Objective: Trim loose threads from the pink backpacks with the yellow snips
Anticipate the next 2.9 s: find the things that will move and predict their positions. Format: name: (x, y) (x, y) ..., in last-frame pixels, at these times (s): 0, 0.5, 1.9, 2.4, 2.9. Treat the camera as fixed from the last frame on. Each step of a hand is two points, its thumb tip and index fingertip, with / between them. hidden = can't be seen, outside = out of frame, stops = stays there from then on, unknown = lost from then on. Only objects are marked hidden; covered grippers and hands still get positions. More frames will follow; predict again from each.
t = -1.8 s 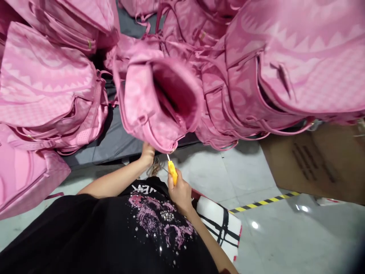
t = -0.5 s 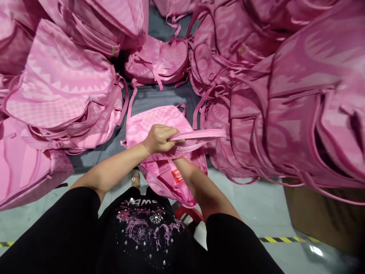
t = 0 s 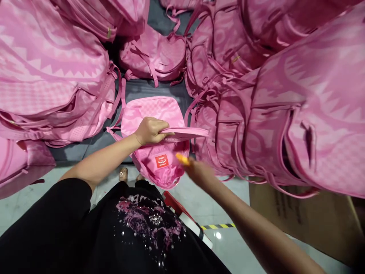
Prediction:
yellow tool with metal nozzle: hidden (185, 178) (163, 149) (166, 146) hidden
pink patterned backpack: (157, 139) (160, 140) (169, 122) (166, 123) (163, 125)
left hand: (174, 134)/(163, 133) (165, 107)/(157, 113) (182, 99)/(172, 103) (158, 108)/(168, 100) (165, 170)/(166, 162)

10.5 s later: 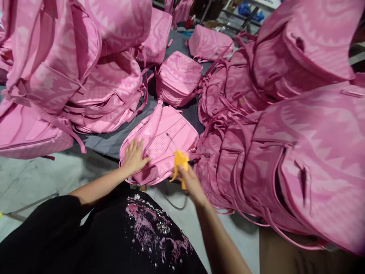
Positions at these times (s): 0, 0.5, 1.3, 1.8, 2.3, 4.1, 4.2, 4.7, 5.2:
yellow tool with metal nozzle: (181, 162) (176, 145) (220, 184) (193, 190) (172, 194) (172, 214) (159, 212) (146, 195) (158, 204)
pink patterned backpack: (160, 145) (155, 141) (161, 145) (168, 141) (169, 140) (180, 138) (179, 138) (169, 139) (176, 140)
left hand: (153, 157)/(146, 141) (133, 145)/(137, 149) (157, 164)/(161, 157) (172, 157)/(173, 154) (139, 140)/(137, 139) (145, 133)/(154, 143) (147, 132)/(155, 142) (153, 169)/(169, 163) (165, 169)/(165, 169)
right hand: (178, 161)/(175, 163) (174, 143)/(178, 147) (217, 181)/(221, 191) unknown

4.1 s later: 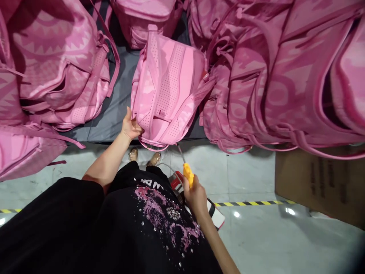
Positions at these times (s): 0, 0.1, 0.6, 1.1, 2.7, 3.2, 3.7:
yellow tool with metal nozzle: (188, 174) (174, 176) (157, 167) (171, 171) hidden (164, 138) (182, 120)
pink patterned backpack: (168, 90) (167, 91) (160, 97) (161, 92) (138, 82) (143, 79) (153, 70)
left hand: (128, 105)/(144, 112) (129, 103)/(144, 111) (154, 140)/(169, 127) (164, 136)/(164, 136) (150, 70)/(140, 79) (147, 55)/(138, 68) (164, 53)/(148, 66)
right hand: (184, 176)/(185, 176) (172, 180)/(174, 180) (156, 171)/(159, 169) (166, 174)/(170, 168) unknown

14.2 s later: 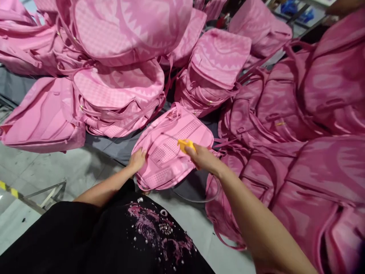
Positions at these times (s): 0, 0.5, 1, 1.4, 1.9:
yellow tool with metal nozzle: (186, 145) (218, 168) (234, 184) (208, 205) (174, 206)
pink patterned backpack: (170, 148) (172, 148) (174, 151) (177, 149) (179, 151)
left hand: (146, 151)/(146, 150) (168, 189)/(174, 169) (164, 163)/(164, 164) (174, 181)/(177, 169) (148, 149)/(147, 156)
right hand: (185, 148)/(188, 154) (218, 169)/(221, 172) (228, 188)/(224, 189) (205, 209)/(210, 210) (171, 211)/(175, 214)

